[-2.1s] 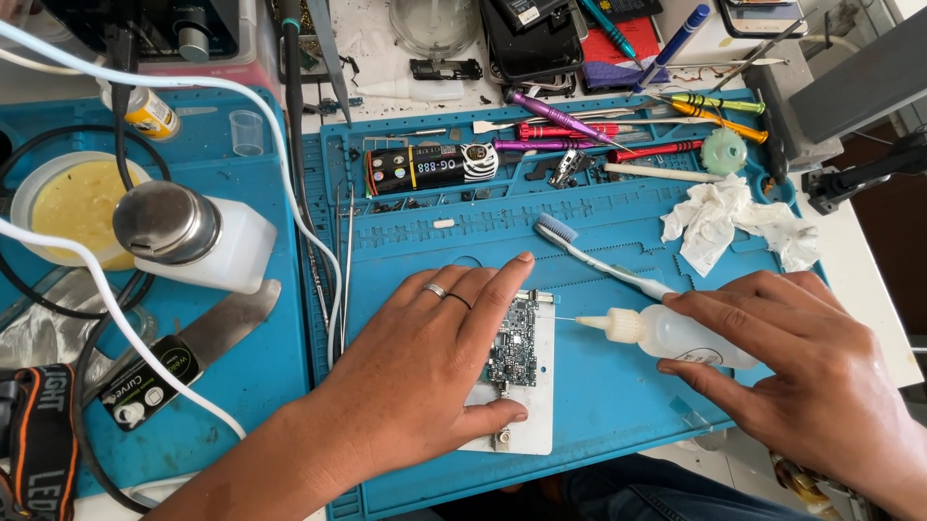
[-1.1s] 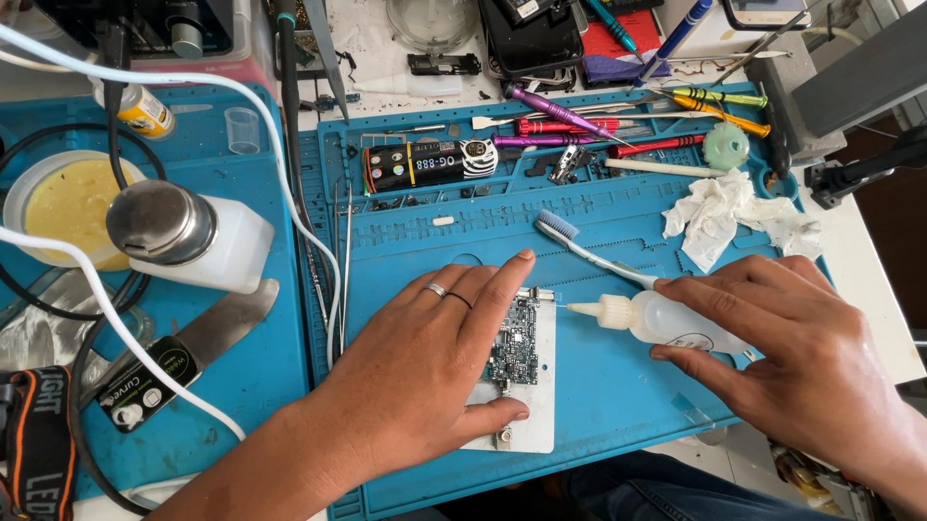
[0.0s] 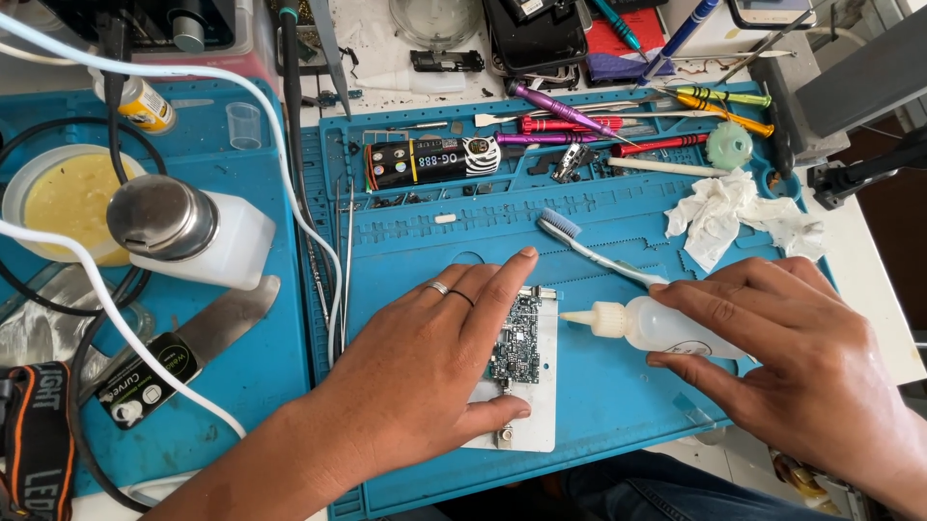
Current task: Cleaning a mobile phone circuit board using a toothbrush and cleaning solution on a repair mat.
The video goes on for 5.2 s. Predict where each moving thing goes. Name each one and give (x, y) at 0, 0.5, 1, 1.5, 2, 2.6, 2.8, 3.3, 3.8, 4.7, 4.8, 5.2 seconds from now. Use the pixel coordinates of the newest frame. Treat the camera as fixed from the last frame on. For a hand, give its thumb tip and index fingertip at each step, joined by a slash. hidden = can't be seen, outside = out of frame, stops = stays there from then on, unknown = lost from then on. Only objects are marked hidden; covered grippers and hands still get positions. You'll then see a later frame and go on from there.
clear squeeze bottle with needle tip: (662, 326) (653, 325) (637, 324) (634, 328) (631, 331) (645, 323) (648, 316) (641, 310) (642, 307) (660, 313) (664, 310) (671, 323)
right hand: (656, 364)/(655, 289) (649, 364)/(644, 289) (633, 360)/(627, 292) (631, 361)/(624, 298) (631, 367)/(624, 301) (642, 356)/(637, 291) (643, 353)/(638, 284) (638, 343)/(636, 276) (636, 342)/(636, 274) (656, 344)/(655, 280) (658, 344)/(657, 279) (663, 358)/(661, 292)

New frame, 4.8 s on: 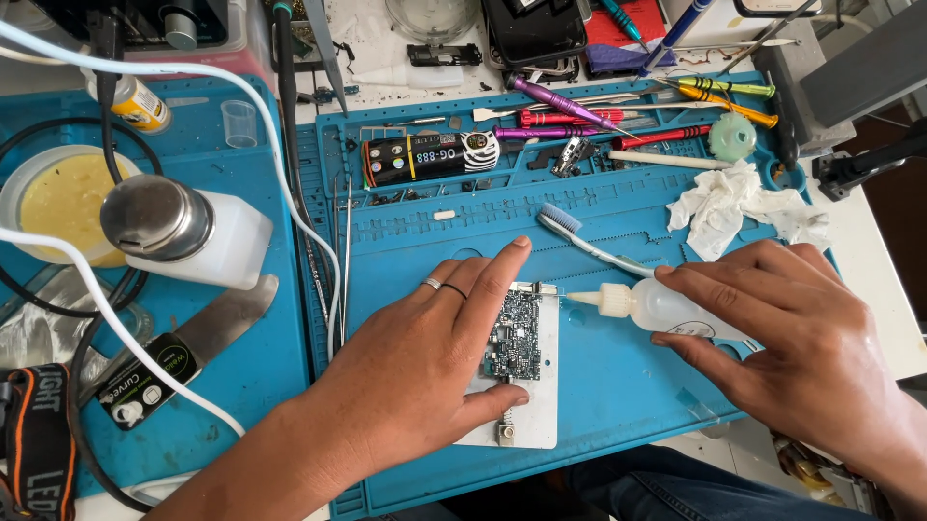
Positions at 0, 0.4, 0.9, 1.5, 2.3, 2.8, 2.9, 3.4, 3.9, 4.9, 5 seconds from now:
clear squeeze bottle with needle tip: (666, 307) (674, 320) (669, 332) (664, 330) (673, 332) (670, 320) (667, 322) (703, 306) (750, 273) (678, 317) (661, 300)
left hand: (523, 403)/(522, 247) (523, 403)/(522, 246) (523, 404)/(523, 248) (523, 403)/(523, 249) (523, 403)/(521, 248) (524, 405)/(522, 248) (524, 404)/(522, 247) (523, 404)/(524, 248) (565, 408)/(554, 262) (720, 261)/(706, 257) (720, 262)/(711, 243)
right hand: (660, 341)/(659, 276) (666, 355)/(663, 288) (666, 370)/(663, 300) (661, 368)/(658, 300) (689, 359)/(660, 295) (705, 349)/(653, 285) (701, 346)/(652, 289) (701, 350)/(691, 267) (795, 307)/(691, 254) (730, 332)/(600, 308) (640, 359)/(581, 298)

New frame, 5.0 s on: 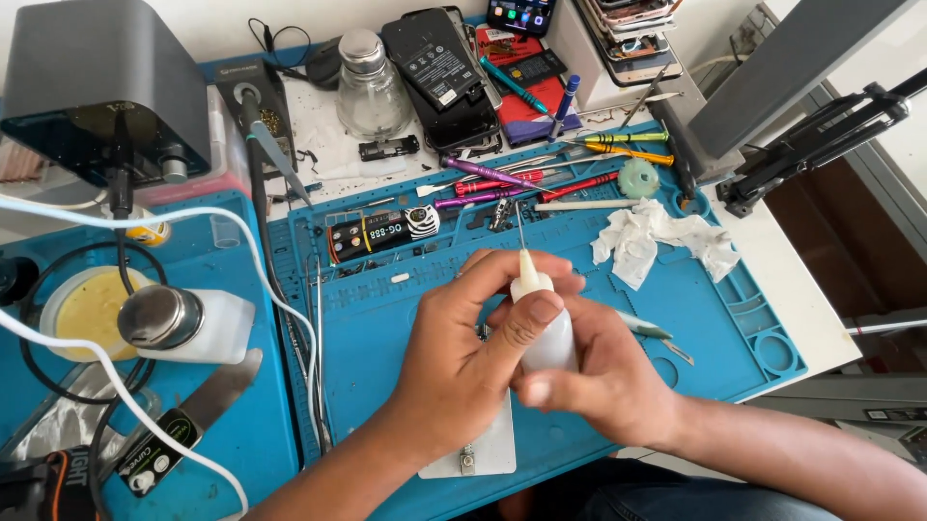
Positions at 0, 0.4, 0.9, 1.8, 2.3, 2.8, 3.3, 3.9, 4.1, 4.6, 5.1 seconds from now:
clear squeeze bottle with needle tip: (543, 327) (560, 346) (558, 347) (602, 343) (610, 333) (617, 337) (643, 336) (642, 336) (626, 338) (613, 348) (698, 210)
left hand: (552, 296)/(571, 279) (578, 328)/(587, 333) (572, 330)/(588, 326) (589, 395)/(593, 306) (602, 396)/(592, 300) (608, 408)/(597, 308) (612, 415)/(598, 311) (612, 414)/(597, 311) (612, 414)/(599, 312) (607, 409)/(595, 311) (556, 343)/(530, 277)
right hand: (531, 375)/(503, 333) (514, 398)/(535, 370) (521, 404)/(532, 371) (628, 353)/(559, 358) (658, 333)/(578, 365) (644, 315)/(575, 341) (631, 237)/(597, 256) (612, 260)/(584, 273) (612, 318)/(565, 326) (604, 365)/(556, 359) (672, 230)/(655, 191)

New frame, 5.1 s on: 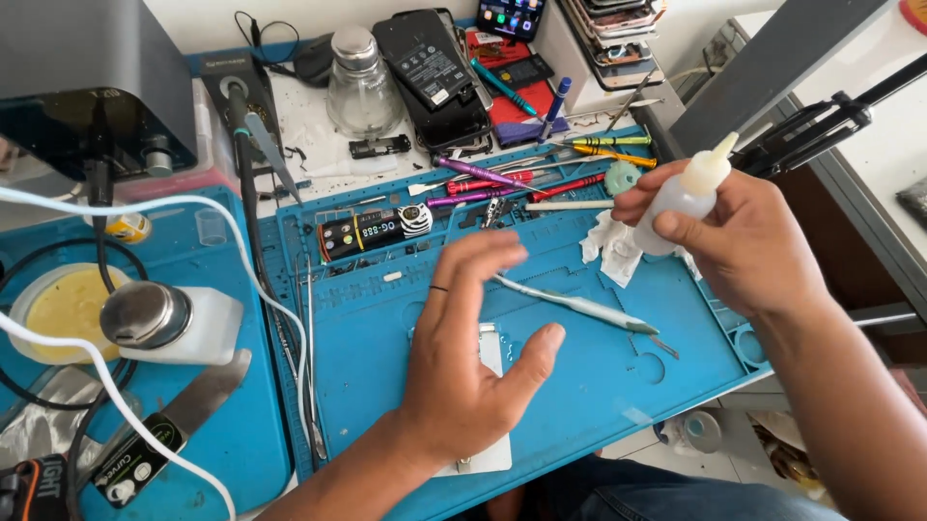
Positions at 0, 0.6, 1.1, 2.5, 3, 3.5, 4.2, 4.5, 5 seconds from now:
clear squeeze bottle with needle tip: (681, 204) (405, 107) (300, 120) (324, 141) stops
pale blue toothbrush: (569, 301) (569, 301) (569, 301) (567, 292) (547, 368) (536, 386) (531, 340) (528, 355) (520, 375)
left hand: (553, 328)/(528, 264) (591, 425)/(583, 409) (582, 417)/(573, 419) (533, 390)/(533, 336) (469, 442)/(480, 289) (474, 423)/(476, 289) (461, 433)/(465, 272) (465, 430)/(468, 275) (465, 427)/(471, 280)
right hand: (657, 223)/(640, 186) (383, 145)/(388, 96) (288, 154)/(321, 110) (566, 322)/(568, 293) (584, 378)/(549, 348) (564, 407)/(528, 365) (550, 359)/(518, 322) (548, 379)/(510, 345) (550, 386)/(507, 356)

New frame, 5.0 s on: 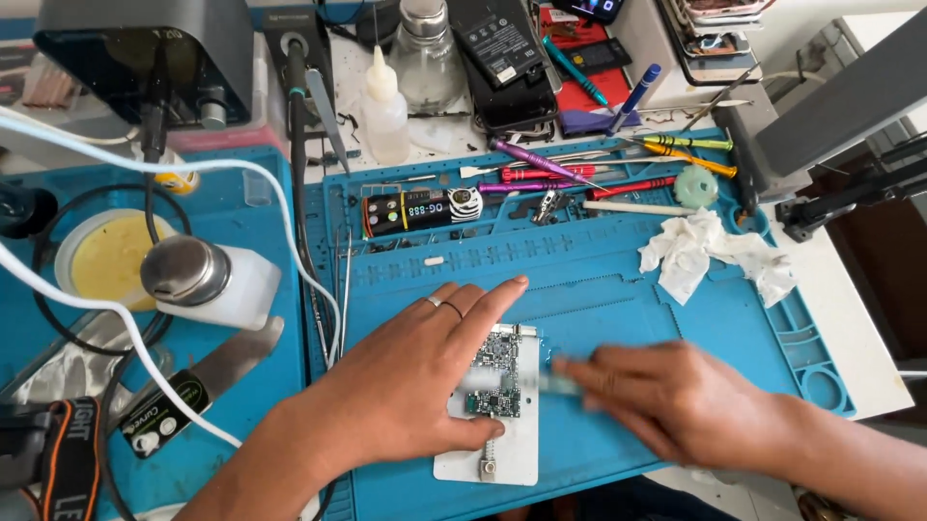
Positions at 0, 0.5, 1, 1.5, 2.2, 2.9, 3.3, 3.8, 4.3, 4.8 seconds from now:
pale blue toothbrush: (565, 385) (582, 410) (587, 374) (596, 349) (596, 349) (595, 351) (587, 371) (594, 349) (592, 356) (587, 371)
right hand: (598, 402)/(553, 362) (613, 411)/(569, 366) (622, 395)/(582, 355) (619, 395)/(581, 349) (620, 391)/(582, 347) (612, 400)/(571, 354) (616, 400)/(579, 356) (612, 394)/(573, 350) (608, 398)/(569, 355) (612, 405)/(571, 368)

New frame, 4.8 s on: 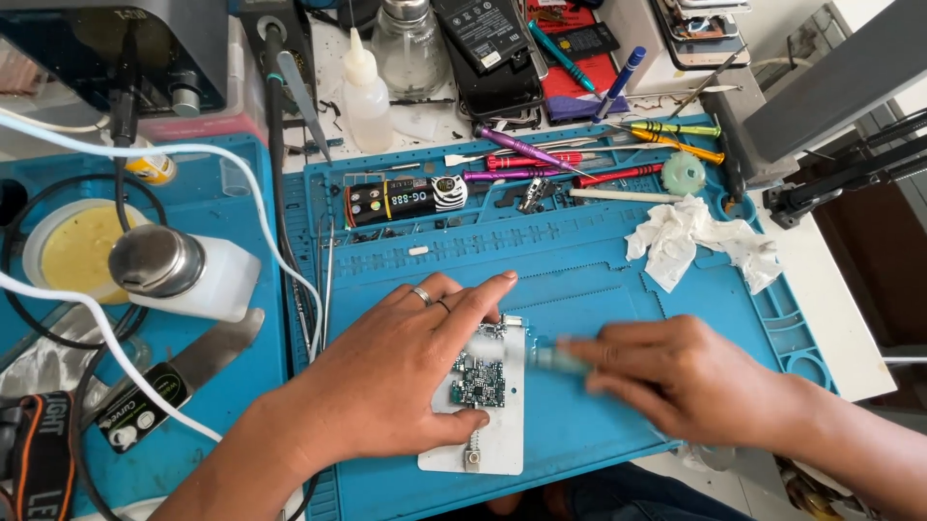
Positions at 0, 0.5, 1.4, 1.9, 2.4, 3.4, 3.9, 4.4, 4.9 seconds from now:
pale blue toothbrush: (568, 360) (558, 404) (553, 404) (563, 361) (574, 353) (571, 396) (575, 340) (565, 362) (563, 416)
right hand: (597, 396)/(556, 359) (592, 410)/(549, 370) (583, 404)/(538, 362) (596, 383)/(556, 341) (607, 401)/(565, 359) (605, 403)/(566, 358) (604, 389)/(566, 345) (599, 408)/(556, 367) (598, 416)/(551, 373)

